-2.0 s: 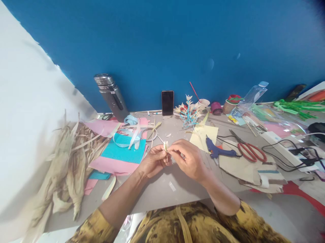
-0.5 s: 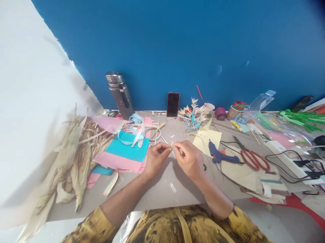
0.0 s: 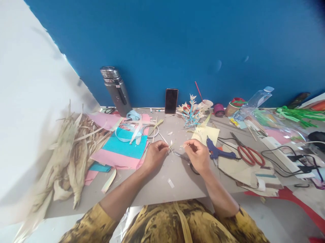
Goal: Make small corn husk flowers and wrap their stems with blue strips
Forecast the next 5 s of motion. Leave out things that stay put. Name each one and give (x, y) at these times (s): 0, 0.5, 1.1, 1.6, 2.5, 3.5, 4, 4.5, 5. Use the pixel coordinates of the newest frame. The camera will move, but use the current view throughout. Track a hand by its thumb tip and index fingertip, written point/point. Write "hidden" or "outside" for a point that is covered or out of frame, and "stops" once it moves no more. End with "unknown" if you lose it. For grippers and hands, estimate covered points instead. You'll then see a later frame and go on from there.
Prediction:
small corn husk flower with stem: (170, 146) (166, 144) (162, 150) (174, 161) hidden hidden hidden hidden hidden
corn husk petal: (183, 146) (183, 147) (183, 149) (187, 150) (188, 149) (186, 147) (188, 150) (186, 148) (187, 148)
left hand: (168, 150)/(169, 151) (161, 142)/(164, 145) (150, 130)/(149, 129) (169, 130)/(170, 131) (188, 152)/(184, 153) (188, 152)/(184, 154) (188, 155)/(185, 156) (187, 150)/(184, 156) (189, 152)/(186, 157)
right hand: (185, 146)/(185, 147) (185, 147)/(184, 149) (186, 149)/(185, 151) (189, 150)/(188, 151) (191, 148)/(189, 149) (192, 149)/(190, 151) (191, 153)/(189, 155) (192, 151)/(191, 151) (189, 150)/(190, 154)

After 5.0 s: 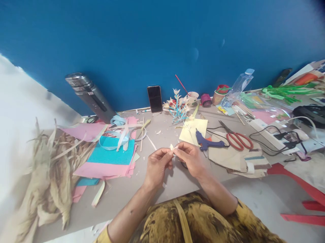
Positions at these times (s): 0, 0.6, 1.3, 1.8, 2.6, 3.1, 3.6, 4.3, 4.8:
corn husk petal: (172, 147) (168, 147) (170, 144) (170, 143) (179, 141) stops
blue hot glue gun: (205, 142) (205, 142) (204, 141) (204, 142) (205, 155) (202, 156) stops
left hand: (174, 151)/(172, 156) (171, 150)/(168, 154) (172, 150)/(170, 151) (172, 146)/(170, 149) (184, 144)/(181, 144) (181, 146)/(180, 146) stops
right hand: (174, 149)/(176, 153) (184, 152)/(182, 158) (212, 146)/(204, 138) (210, 147)/(203, 139) (203, 161)/(198, 156) (201, 161)/(197, 159) (202, 161)/(197, 159) stops

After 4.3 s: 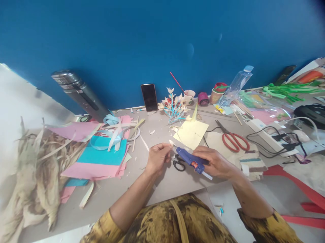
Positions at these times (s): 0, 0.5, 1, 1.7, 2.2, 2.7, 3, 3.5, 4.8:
corn husk petal: hidden hidden hidden (188, 149) (188, 149) (192, 150) (179, 150) (174, 151) (174, 147)
blue hot glue gun: (193, 160) (193, 160) (205, 141) stops
left hand: (174, 147)/(173, 149) (174, 147)/(173, 149) (171, 148)/(170, 148) (169, 149)/(168, 150) (174, 151)/(171, 152) (175, 152)/(172, 154) (174, 151)/(172, 152) (173, 152)/(171, 154) (174, 151)/(172, 156)
right hand: (194, 163)/(190, 163) (195, 164)/(191, 163) (211, 146)/(205, 138) (191, 149)/(192, 152) (191, 151)/(191, 153) (195, 153)/(194, 157) (180, 152)/(181, 157) (175, 156)/(176, 160) (176, 149)/(176, 155)

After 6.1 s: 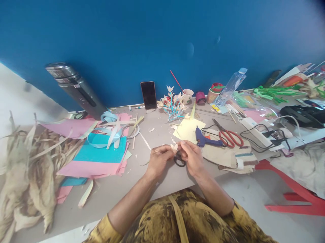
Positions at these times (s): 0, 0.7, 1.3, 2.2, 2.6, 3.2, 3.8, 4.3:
small corn husk flower with stem: hidden hidden (159, 156) (160, 140) (161, 140) (161, 142) (149, 143) (148, 141)
corn husk petal: (174, 146) (177, 153) (197, 157) (168, 139) (164, 137) hidden hidden hidden
left hand: (177, 151)/(174, 157) (182, 158)/(178, 163) (150, 160)/(152, 159) (160, 148)/(157, 147) (163, 146)/(160, 144) (161, 145)/(159, 145) (153, 147)/(152, 145) (151, 147)/(151, 143)
right hand: (181, 142)/(178, 148) (178, 157)/(180, 160) (197, 162)/(198, 162) (170, 142)/(170, 146) (165, 140)/(166, 144) (162, 146)/(162, 145) (165, 147)/(162, 141) (175, 133)/(173, 138)

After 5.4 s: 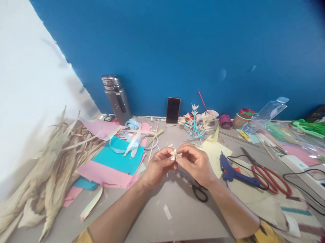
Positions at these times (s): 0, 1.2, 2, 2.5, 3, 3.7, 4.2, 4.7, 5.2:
small corn husk flower with stem: (174, 156) (173, 157) (172, 159) (172, 165) (174, 164) (179, 165) (202, 163) (198, 160) (200, 170)
blue hot glue gun: (233, 173) (233, 173) (232, 171) (232, 171) (251, 160) (241, 170) (244, 173) (264, 174) (246, 185)
pale yellow paper sheet: (215, 154) (215, 154) (215, 154) (215, 154) (224, 153) (226, 160) stops
left hand: (177, 158)/(174, 158) (175, 161)/(173, 163) (175, 164)/(173, 161) (178, 168)/(177, 166) (179, 168)/(177, 166) (184, 171)/(182, 167) (206, 169)/(200, 164) (201, 167)/(196, 163) (204, 167)/(199, 165)
right hand: (178, 158)/(177, 156) (178, 158)/(177, 159) (212, 162)/(209, 159) (237, 177)/(230, 168) (251, 168)/(242, 160) (249, 179)/(235, 170) (248, 182)/(238, 172) (268, 189)/(247, 179) (260, 205)/(242, 197)

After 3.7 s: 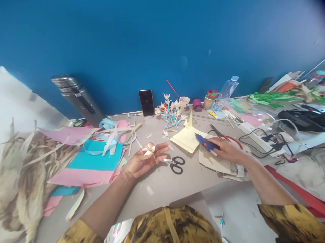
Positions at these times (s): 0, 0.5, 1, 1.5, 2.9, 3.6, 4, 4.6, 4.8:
small corn husk flower with stem: (149, 151) (173, 145) (168, 143) (170, 151) (172, 153) (171, 153) (166, 145) (165, 144) (168, 146)
blue hot glue gun: (206, 143) (208, 145) (214, 141) (200, 152) (200, 154) (200, 155) (206, 150) (203, 151) (213, 151)
left hand: (154, 155)/(153, 152) (176, 149)/(172, 146) (171, 148)/(168, 146) (172, 147)/(171, 147) (175, 150)/(173, 150) (175, 149)/(173, 150) (170, 146)/(167, 144) (169, 147)/(166, 146) (172, 150)/(170, 148)
right hand: (212, 148)/(203, 144) (212, 150)/(205, 145) (217, 151)/(207, 148) (207, 163)/(201, 162) (206, 165)/(204, 165) (206, 165)/(204, 166) (209, 156)/(205, 151) (208, 151)/(202, 148) (182, 150)/(178, 148)

